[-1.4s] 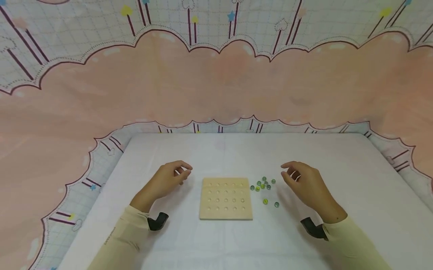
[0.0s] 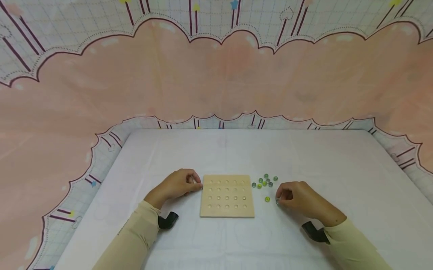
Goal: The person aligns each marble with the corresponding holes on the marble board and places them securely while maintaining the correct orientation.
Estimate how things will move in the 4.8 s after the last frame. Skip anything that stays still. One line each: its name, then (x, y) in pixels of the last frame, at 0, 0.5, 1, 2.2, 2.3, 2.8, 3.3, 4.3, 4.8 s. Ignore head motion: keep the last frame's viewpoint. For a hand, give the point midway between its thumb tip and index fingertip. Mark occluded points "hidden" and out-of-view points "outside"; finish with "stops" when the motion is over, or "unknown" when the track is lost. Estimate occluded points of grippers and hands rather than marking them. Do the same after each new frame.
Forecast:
green glass marble: (278, 202) (278, 202) (277, 203) (258, 184) (257, 183) (252, 181) (248, 180) (243, 181) (243, 181)
right hand: (273, 202) (272, 203) (272, 203) (253, 187) (251, 186) (246, 183) (242, 183) (237, 183) (238, 184)

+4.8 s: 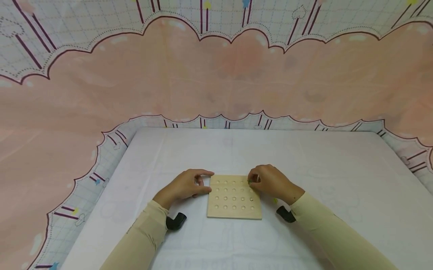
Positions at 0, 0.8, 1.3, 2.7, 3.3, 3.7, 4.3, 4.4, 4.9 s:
yellow glass marble: (275, 200) (275, 200) hidden (274, 198) (263, 186) (254, 186) (250, 190) stops
right hand: (245, 184) (259, 189) (268, 195) (269, 199) (258, 188) (250, 188) (246, 192) stops

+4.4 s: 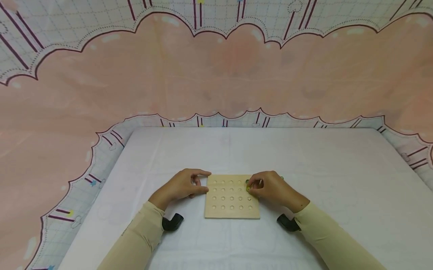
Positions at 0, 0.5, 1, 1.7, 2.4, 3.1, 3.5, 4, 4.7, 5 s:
green glass marble: (282, 177) (282, 177) (282, 177) (282, 177) (282, 177) (282, 178) (282, 177) (277, 174) (264, 180) (259, 186)
right hand: (244, 191) (245, 191) (252, 183) (264, 179) (276, 176) (277, 179) (277, 178) (272, 176) (260, 184) (255, 189)

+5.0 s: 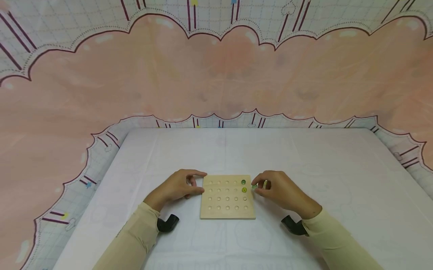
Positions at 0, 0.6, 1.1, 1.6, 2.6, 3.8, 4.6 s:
green glass marble: (254, 187) (247, 196) stops
right hand: (249, 190) (243, 199) (241, 201) (242, 198) (262, 180) (268, 183) (268, 183)

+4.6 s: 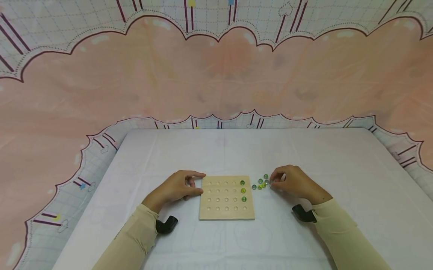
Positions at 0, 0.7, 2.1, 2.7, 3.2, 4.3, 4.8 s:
blue-green glass marble: (271, 182) (261, 187) (244, 206) stops
right hand: (266, 184) (257, 189) (240, 209) (241, 210) (241, 207) (253, 189) (250, 189)

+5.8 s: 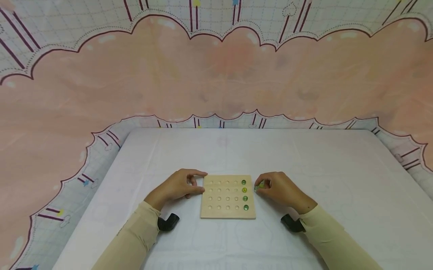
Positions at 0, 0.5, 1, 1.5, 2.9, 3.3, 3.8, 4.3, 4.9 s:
green glass marble: (256, 187) (252, 190) (243, 198) (239, 204) (236, 207) stops
right hand: (252, 190) (247, 193) (239, 200) (234, 207) (259, 179) (263, 180) stops

